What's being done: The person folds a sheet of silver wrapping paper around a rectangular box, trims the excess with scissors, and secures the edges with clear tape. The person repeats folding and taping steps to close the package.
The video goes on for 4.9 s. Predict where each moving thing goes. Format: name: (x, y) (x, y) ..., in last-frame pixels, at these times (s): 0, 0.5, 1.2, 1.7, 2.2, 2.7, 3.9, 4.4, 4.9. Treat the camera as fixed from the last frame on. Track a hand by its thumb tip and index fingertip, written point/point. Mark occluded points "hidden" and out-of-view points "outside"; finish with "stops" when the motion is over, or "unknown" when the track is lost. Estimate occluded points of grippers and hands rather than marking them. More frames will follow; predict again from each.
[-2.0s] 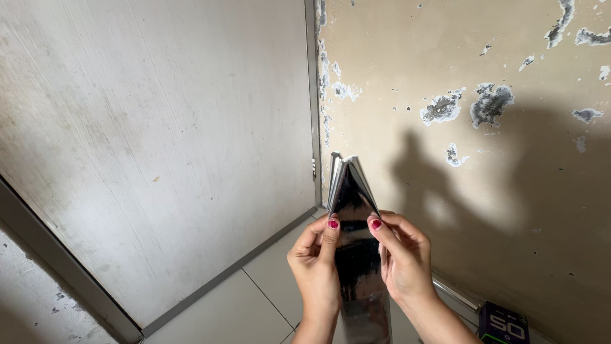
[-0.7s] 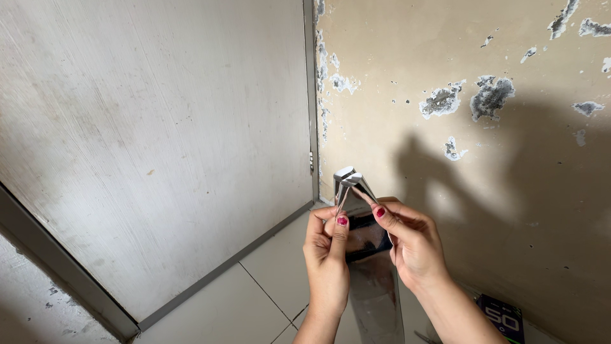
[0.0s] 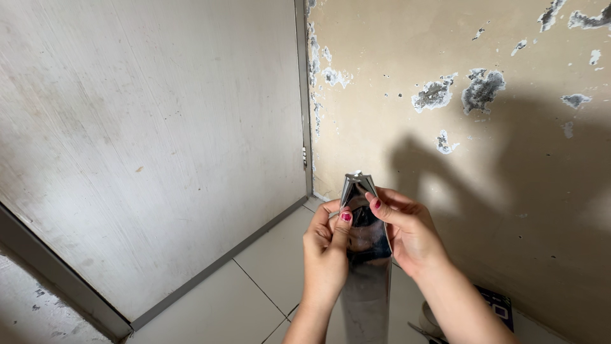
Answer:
silver wrapping paper: (367, 263) (369, 272) (363, 272) (366, 275) (357, 279) (346, 269) (345, 251) (353, 246) (349, 238)
left hand: (346, 213)/(352, 205) (355, 214)/(363, 210) (341, 215)/(346, 204) (349, 214)/(352, 207) (351, 214)/(364, 219) (324, 200)/(333, 199) (300, 205)/(312, 209) (301, 202)/(309, 187) (338, 226)/(338, 221)
right hand: (376, 202)/(368, 191) (368, 212)/(371, 208) (365, 214)/(365, 201) (364, 210)/(361, 204) (364, 209)/(364, 206) (347, 239)/(357, 238) (351, 225)/(355, 201) (356, 209)/(353, 193) (371, 207)/(369, 180)

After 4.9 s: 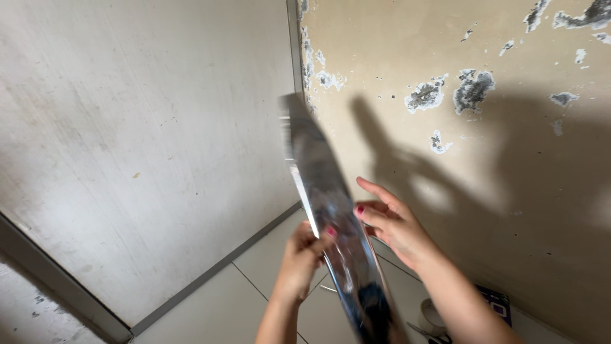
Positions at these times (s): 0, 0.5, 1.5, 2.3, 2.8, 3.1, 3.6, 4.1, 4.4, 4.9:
silver wrapping paper: (342, 244) (330, 199) (343, 226) (345, 239) (349, 244) (344, 248) (342, 252) stops
left hand: (331, 232)/(330, 227) (294, 226)/(307, 217) (323, 222)/(313, 200) (325, 225)/(316, 205) (323, 226)/(328, 215) (318, 218)/(324, 208) (318, 216)/(332, 209) (314, 213)/(335, 208) (314, 212)/(316, 196) (318, 210)/(318, 201)
right hand: (363, 213)/(360, 186) (354, 250)/(342, 214) (359, 226)/(369, 189) (369, 216)/(364, 204) (374, 210)/(370, 204) (366, 218)/(365, 206) (362, 215)/(356, 210) (361, 215)/(354, 211) (359, 216)/(349, 209) (357, 214)/(348, 209)

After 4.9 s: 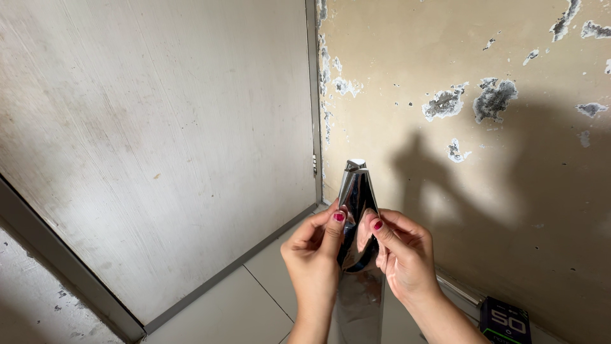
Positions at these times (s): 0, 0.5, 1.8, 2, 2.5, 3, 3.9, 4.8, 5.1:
silver wrapping paper: (359, 262) (358, 266) (360, 285) (360, 284) (363, 264) (357, 261) (364, 256) (384, 251) (385, 252)
left hand: (338, 214)/(338, 205) (339, 214)/(345, 213) (350, 224)/(350, 222) (343, 216)/(345, 217) (361, 249)/(355, 242) (343, 227)/(345, 222) (340, 224)/(344, 226) (359, 242)/(362, 214) (352, 234)/(362, 221)
right hand: (378, 220)/(368, 214) (374, 222)/(365, 220) (363, 223)/(360, 220) (362, 226)/(360, 220) (371, 223)/(374, 221) (367, 233)/(365, 225) (371, 227)/(370, 225) (398, 212)/(395, 210) (399, 209)/(397, 212)

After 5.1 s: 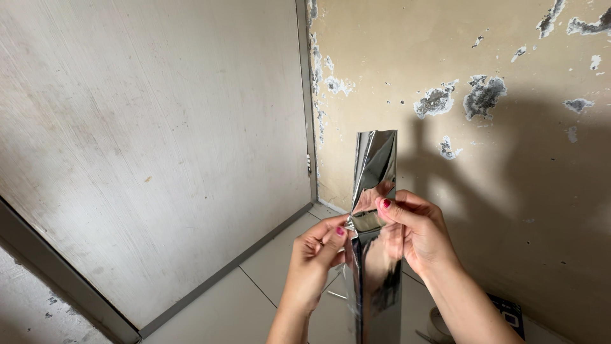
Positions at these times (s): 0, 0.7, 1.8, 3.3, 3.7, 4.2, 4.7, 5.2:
silver wrapping paper: (375, 248) (369, 247) (362, 252) (366, 257) (368, 257) (371, 257) (366, 255) (349, 249)
left hand: (342, 231)/(352, 219) (329, 226)/(338, 221) (331, 219)/(335, 221) (351, 234)/(347, 214) (356, 236)/(349, 214) (356, 241)/(348, 227) (350, 236)/(342, 235) (323, 223)/(312, 215)
right hand: (387, 206)/(386, 208) (381, 201)/(382, 200) (370, 210)/(368, 209) (374, 220)/(370, 204) (368, 224)/(366, 206) (369, 220)/(370, 211) (369, 206)/(361, 201) (354, 226)/(355, 194)

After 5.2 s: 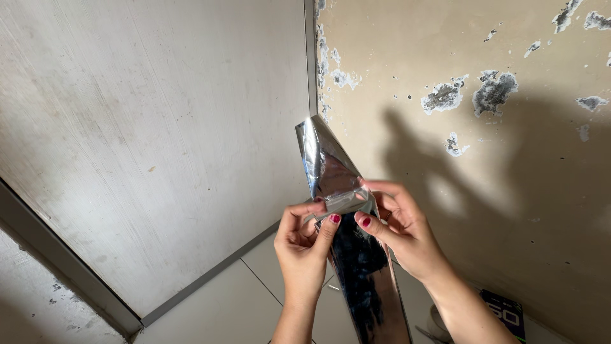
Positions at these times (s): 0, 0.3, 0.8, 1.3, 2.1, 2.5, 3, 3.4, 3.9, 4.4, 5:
silver wrapping paper: (359, 245) (362, 249) (366, 251) (367, 259) (377, 269) (370, 268) (349, 256) (355, 258) (361, 263) (357, 265) (359, 275)
left hand: (332, 217)/(322, 209) (340, 222)/(332, 217) (339, 224)/(333, 222) (341, 226)/(331, 211) (356, 239)/(352, 237) (344, 232)/(343, 225) (332, 215)/(335, 221) (330, 217)/(338, 216) (342, 218)/(350, 219) (339, 218)/(341, 216) (351, 225)/(351, 217)
right hand: (364, 222)/(366, 190) (369, 234)/(368, 211) (369, 229)/(367, 213) (369, 232)/(371, 207) (379, 226)/(386, 232) (369, 230)/(374, 229) (349, 243)/(351, 211) (362, 221)/(359, 220) (363, 219)/(365, 221) (358, 226)/(361, 227) (366, 220)/(366, 217)

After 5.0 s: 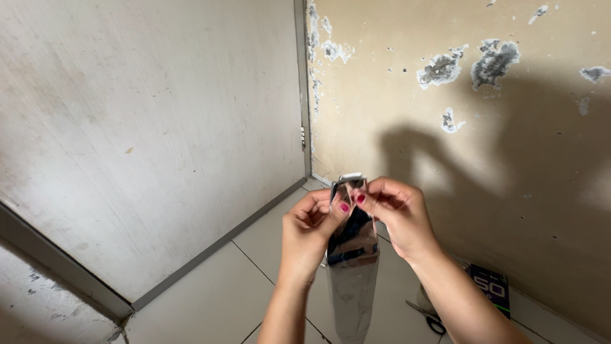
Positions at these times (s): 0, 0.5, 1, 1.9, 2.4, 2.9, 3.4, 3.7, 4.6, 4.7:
silver wrapping paper: (351, 256) (363, 249) (363, 236) (366, 243) (363, 263) (364, 253) (377, 265) (382, 267) (388, 272) (387, 273)
black-handled scissors: (428, 316) (428, 316) (422, 315) (407, 290) (433, 233) (440, 248) (449, 260) stops
left hand: (343, 206)/(342, 198) (355, 222)/(352, 226) (352, 222)/(350, 223) (351, 226)/(351, 222) (369, 245)/(368, 221) (373, 252)/(376, 223) (383, 261)/(389, 231) (392, 262)/(397, 232) (396, 268)/(402, 238) (395, 269)/(401, 239)
right hand: (359, 200)/(359, 196) (402, 195)/(391, 191) (435, 328)/(423, 320) (409, 299)/(399, 286) (438, 250)/(409, 232) (452, 280)/(418, 242) (455, 286)/(427, 253) (460, 281)/(436, 257) (467, 279)/(432, 257) (463, 282)/(430, 261)

